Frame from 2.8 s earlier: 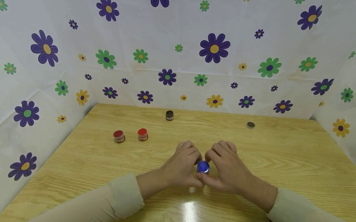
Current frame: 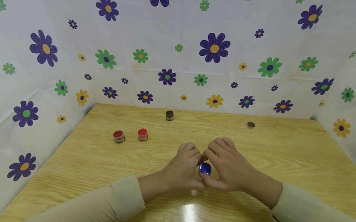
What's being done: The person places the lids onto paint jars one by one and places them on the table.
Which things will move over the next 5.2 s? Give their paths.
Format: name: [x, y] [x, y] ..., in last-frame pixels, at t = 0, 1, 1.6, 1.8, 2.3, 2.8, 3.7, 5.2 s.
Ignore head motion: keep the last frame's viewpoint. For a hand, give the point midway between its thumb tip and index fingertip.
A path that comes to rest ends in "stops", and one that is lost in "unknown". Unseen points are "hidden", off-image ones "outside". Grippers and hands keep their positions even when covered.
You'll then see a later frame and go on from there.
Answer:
blue paint jar: [204, 172] [204, 172] [204, 172] [204, 172] [204, 173] [203, 172] [188, 152] [156, 136]
blue jar lid: [205, 168] [205, 169] [205, 168] [205, 168] [205, 169] [204, 169] [189, 149] [156, 132]
left hand: [197, 169] [198, 169] [197, 169] [197, 169] [197, 170] [198, 170] [182, 149] [156, 129]
right hand: [196, 164] [198, 164] [198, 165] [198, 164] [199, 164] [196, 165] [206, 153] [234, 136]

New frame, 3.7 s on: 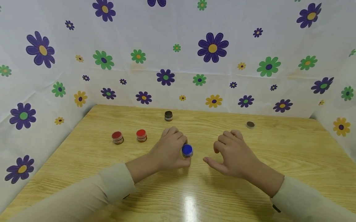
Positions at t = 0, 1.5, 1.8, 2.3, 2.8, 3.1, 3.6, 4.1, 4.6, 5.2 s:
blue paint jar: [187, 153] [155, 137] stops
blue jar lid: [187, 149] [155, 132] stops
dark brown paint jar: [169, 116] [169, 116] [169, 116] [169, 116] [169, 116] [168, 116] [169, 115] [168, 115] [166, 117] [171, 124]
dark brown jar lid: [250, 125] [250, 125] [250, 125] [250, 125] [251, 124] [250, 124] [249, 124] [249, 126] [247, 123] [242, 128]
left hand: [181, 150] [155, 129] [159, 123] [159, 119] [162, 119] [162, 119] [162, 119] [162, 119] [161, 120] [165, 126]
right hand: [204, 154] [233, 136] [237, 129] [244, 124] [241, 124] [240, 124] [240, 125] [240, 127] [238, 125] [234, 130]

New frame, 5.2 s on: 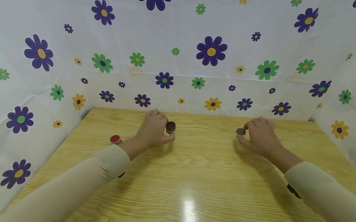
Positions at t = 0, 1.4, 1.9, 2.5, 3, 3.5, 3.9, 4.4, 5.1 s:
dark brown paint jar: [170, 128] [193, 169] [197, 180] [198, 180] [199, 179] [200, 178] [200, 179] [201, 176] [200, 174]
dark brown jar lid: [241, 131] [209, 164] [202, 175] [200, 177] [201, 175] [201, 174] [202, 175] [202, 171] [202, 170]
left hand: [164, 129] [185, 167] [189, 175] [190, 176] [191, 176] [192, 175] [193, 175] [192, 174] [192, 172]
right hand: [233, 133] [203, 162] [197, 171] [195, 173] [194, 171] [195, 169] stops

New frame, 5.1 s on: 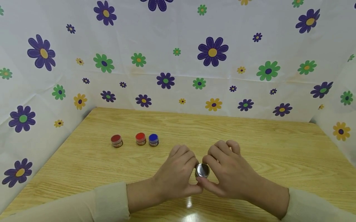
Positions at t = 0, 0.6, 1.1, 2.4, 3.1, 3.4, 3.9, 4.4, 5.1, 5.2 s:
dark brown jar lid: [202, 170] [202, 172] [203, 172] [202, 173] [202, 174] [202, 175] [203, 174] [205, 178] stops
right hand: [195, 167] [195, 169] [196, 169] [195, 169] [195, 167] [195, 169] [197, 170] [199, 172] stops

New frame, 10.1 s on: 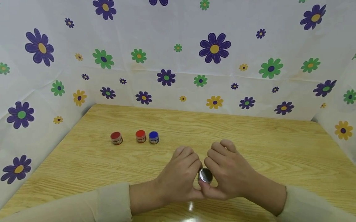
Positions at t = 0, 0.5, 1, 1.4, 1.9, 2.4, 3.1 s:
dark brown paint jar: [204, 178] [202, 174] [202, 176] [201, 176] [189, 172] [155, 160] [137, 162]
dark brown jar lid: [205, 175] [203, 171] [204, 173] [202, 173] [191, 169] [156, 157] [136, 157]
left hand: [197, 175] [195, 173] [196, 173] [197, 173] [185, 170] [154, 157] [139, 145]
right hand: [201, 170] [197, 169] [198, 170] [196, 170] [201, 168] [231, 152] [261, 141]

